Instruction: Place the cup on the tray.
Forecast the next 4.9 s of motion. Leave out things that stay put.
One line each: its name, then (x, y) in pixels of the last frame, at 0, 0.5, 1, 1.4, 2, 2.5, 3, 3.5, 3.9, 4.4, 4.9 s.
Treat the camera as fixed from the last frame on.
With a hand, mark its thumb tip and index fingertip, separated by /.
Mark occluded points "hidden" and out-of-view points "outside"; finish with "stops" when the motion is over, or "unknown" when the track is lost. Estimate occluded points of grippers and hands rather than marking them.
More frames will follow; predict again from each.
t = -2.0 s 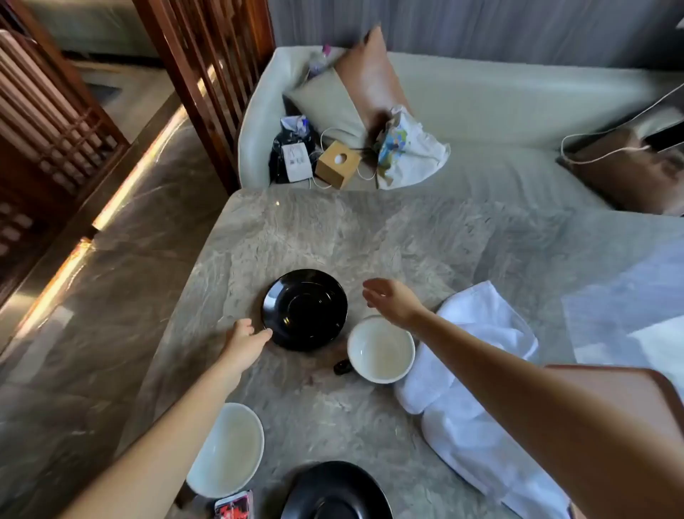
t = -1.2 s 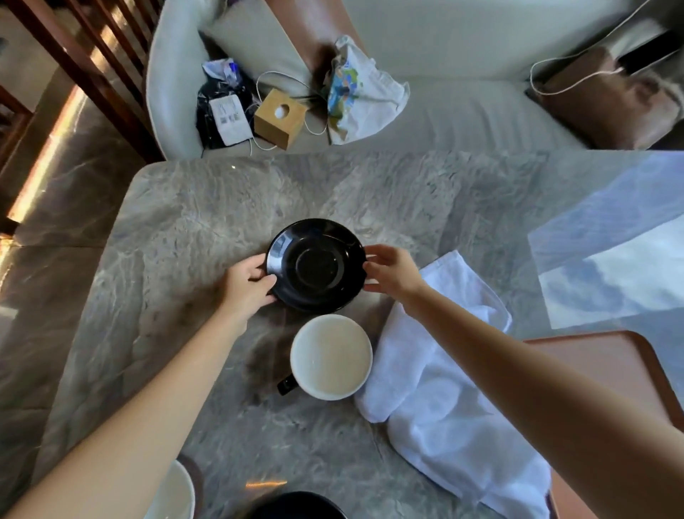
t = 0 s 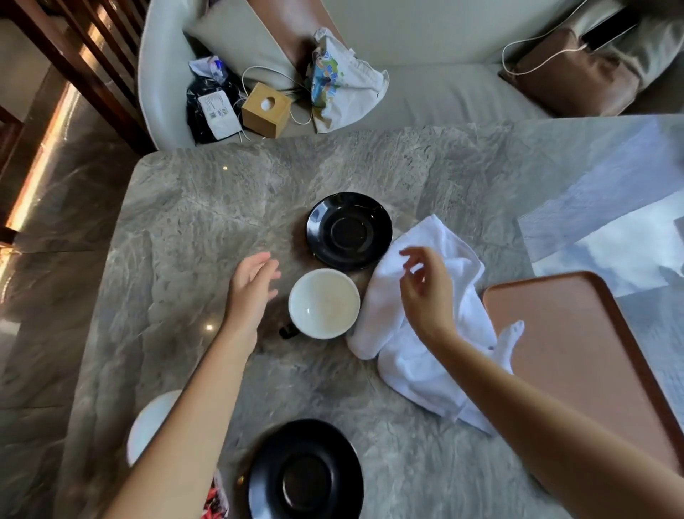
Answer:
large matte black saucer: (306, 478) (309, 468) (354, 488) (384, 484) (386, 493) stops
black cup with white interior: (324, 304) (324, 304) (324, 304) (324, 304) (324, 304) (324, 304) (324, 296) (352, 236) (345, 220) stops
left hand: (273, 260)/(273, 253) (281, 432)/(283, 405) (293, 489)/(316, 475) (329, 490)/(340, 474) (324, 469)/(335, 455) (287, 345)/(276, 316) (295, 329)/(306, 335) (307, 255)/(314, 253) (304, 239)/(311, 238) (306, 234)/(310, 232) (307, 260)/(279, 247)
right hand: (410, 276)/(401, 257) (352, 454)/(356, 436) (391, 468)/(365, 446) (419, 473)/(390, 468) (397, 461)/(392, 437) (354, 314)/(352, 317) (342, 308)/(350, 285) (368, 268)/(380, 248) (359, 244)/(372, 228) (356, 238)/(373, 227) (344, 269)/(366, 255)

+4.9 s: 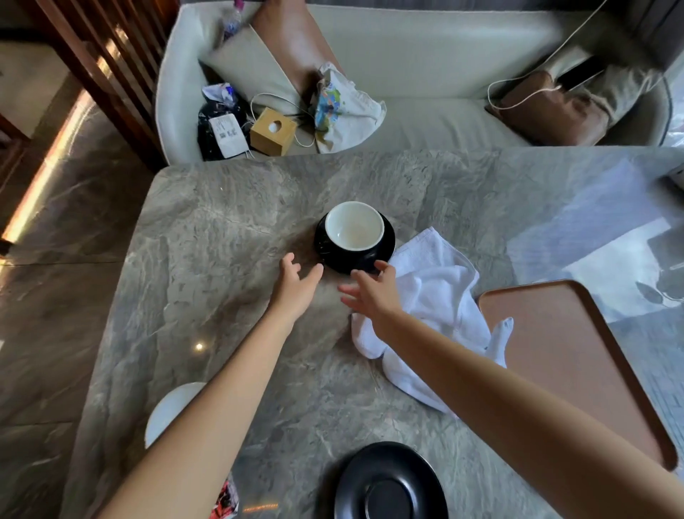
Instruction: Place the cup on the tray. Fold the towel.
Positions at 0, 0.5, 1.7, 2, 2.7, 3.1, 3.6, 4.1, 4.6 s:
brown cup with white interior: (171, 411) (171, 411) (352, 479) outside (397, 505) stops
white towel: (438, 337) (438, 337) (438, 337) (438, 337) (438, 337) (438, 337) (530, 374) (470, 359) (173, 284)
left hand: (319, 263)/(292, 251) (188, 402)/(173, 382) (306, 499)/(296, 512) outside (334, 471)/(336, 449) (430, 368)/(433, 356) (533, 380)/(524, 350) (356, 364)/(361, 354) outside
right hand: (353, 272)/(372, 261) (260, 399)/(261, 376) (383, 476)/(368, 425) outside/(413, 485) (437, 455)/(434, 443) (492, 337)/(523, 313) (527, 341)/(525, 352) (528, 229)/(532, 265) (311, 124)/(293, 144)

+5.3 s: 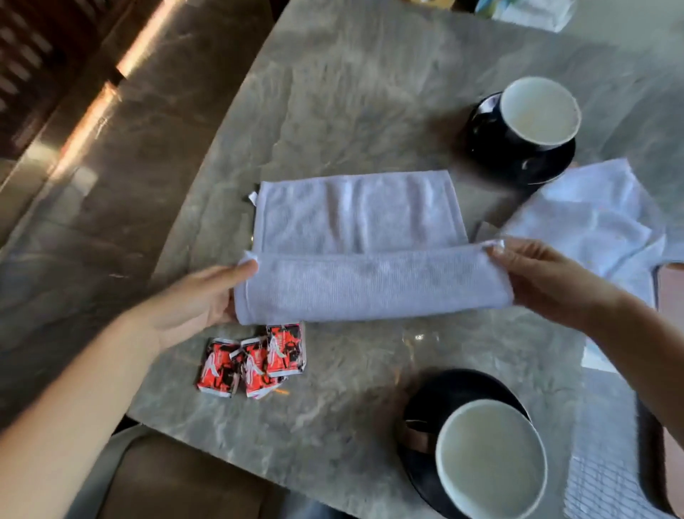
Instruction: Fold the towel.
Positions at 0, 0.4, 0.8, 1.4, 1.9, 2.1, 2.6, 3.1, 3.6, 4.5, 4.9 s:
white towel: (366, 251) (368, 242) (365, 237) (359, 231) (357, 239) (359, 239) (360, 237) (348, 241) (357, 238) (355, 234) (354, 229)
left hand: (258, 267)/(278, 273) (264, 208)/(270, 232) (264, 189)/(252, 211) (325, 222)/(329, 185) (308, 237)/(300, 200) (303, 233)/(294, 197) (320, 260)/(314, 226) (356, 250)/(315, 188) (352, 257)/(342, 181) (318, 345)/(328, 314) (301, 321)/(321, 302)
right hand: (491, 250)/(465, 258) (468, 181)/(460, 209) (453, 167)/(468, 190) (362, 207)/(362, 167) (392, 224)/(401, 182) (417, 219)/(426, 179) (416, 222)/(427, 181) (422, 258)/(424, 258) (371, 262)/(379, 185) (404, 329)/(401, 323) (409, 313)/(394, 302)

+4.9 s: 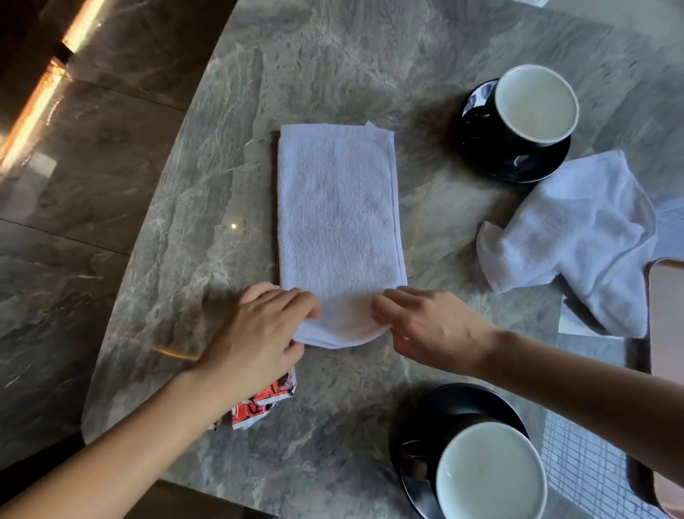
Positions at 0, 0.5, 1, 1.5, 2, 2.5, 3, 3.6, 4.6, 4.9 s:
white towel: (340, 235) (338, 224) (353, 269) (352, 253) (343, 242) (345, 245) (347, 245) (347, 242) (400, 273) (392, 276)
left hand: (287, 343)/(309, 322) (297, 285)/(301, 290) (289, 256)/(300, 267) (290, 199)/(282, 223) (327, 247)/(328, 202) (335, 260)/(320, 213) (341, 260)/(316, 212) (340, 311)/(332, 282) (389, 295)/(386, 312) (367, 295)/(365, 309)
right hand: (402, 328)/(386, 317) (395, 305)/(396, 295) (401, 250)/(409, 267) (394, 199)/(423, 224) (347, 258)/(340, 216) (348, 266)/(367, 209) (351, 267)/(366, 203) (412, 283)/(405, 263) (424, 195)/(424, 202) (414, 203)/(418, 204)

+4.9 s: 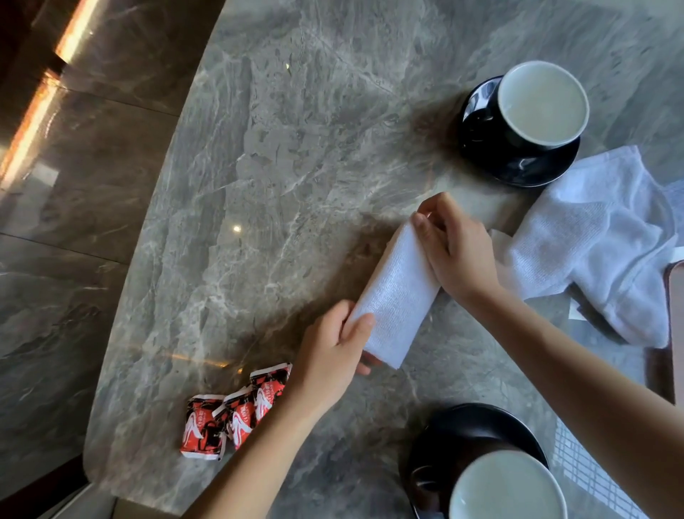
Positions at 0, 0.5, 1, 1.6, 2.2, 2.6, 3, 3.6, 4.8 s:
white towel: (395, 294) (389, 293) (391, 295) (382, 308) (387, 301) (406, 295) (412, 296) (421, 301) (629, 434)
left hand: (370, 315)/(369, 329) (368, 320)/(347, 317) (361, 326)/(343, 298) (414, 387)/(399, 312) (424, 390)/(404, 313) (381, 290)/(365, 265) (384, 291)/(381, 268) (406, 278)/(401, 271) (615, 375)/(611, 352)
right hand: (416, 216)/(420, 216) (416, 220)/(415, 221) (411, 213)/(407, 201) (377, 257)/(383, 208) (381, 241)/(375, 202) (461, 257)/(477, 240) (445, 278)/(452, 264) (436, 275)/(427, 265) (610, 455)/(619, 414)

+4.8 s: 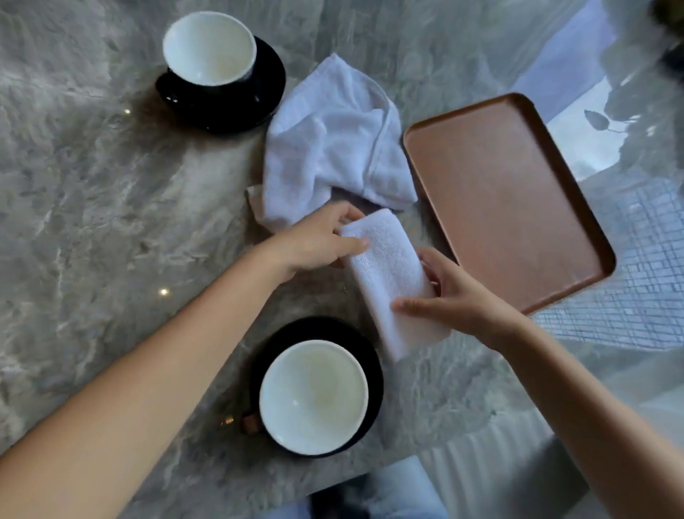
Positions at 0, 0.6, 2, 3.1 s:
white towel: (392, 280) (417, 346) (392, 335) (392, 335)
white towel: (329, 144) (329, 144) (286, 163) (59, 255)
left hand: (370, 241)/(370, 225) (396, 296)/(395, 279) (204, 210)/(205, 211) outside
right hand: (393, 304)/(395, 269) (420, 344)/(434, 315) (293, 226)/(294, 187) (40, 194)/(25, 211)

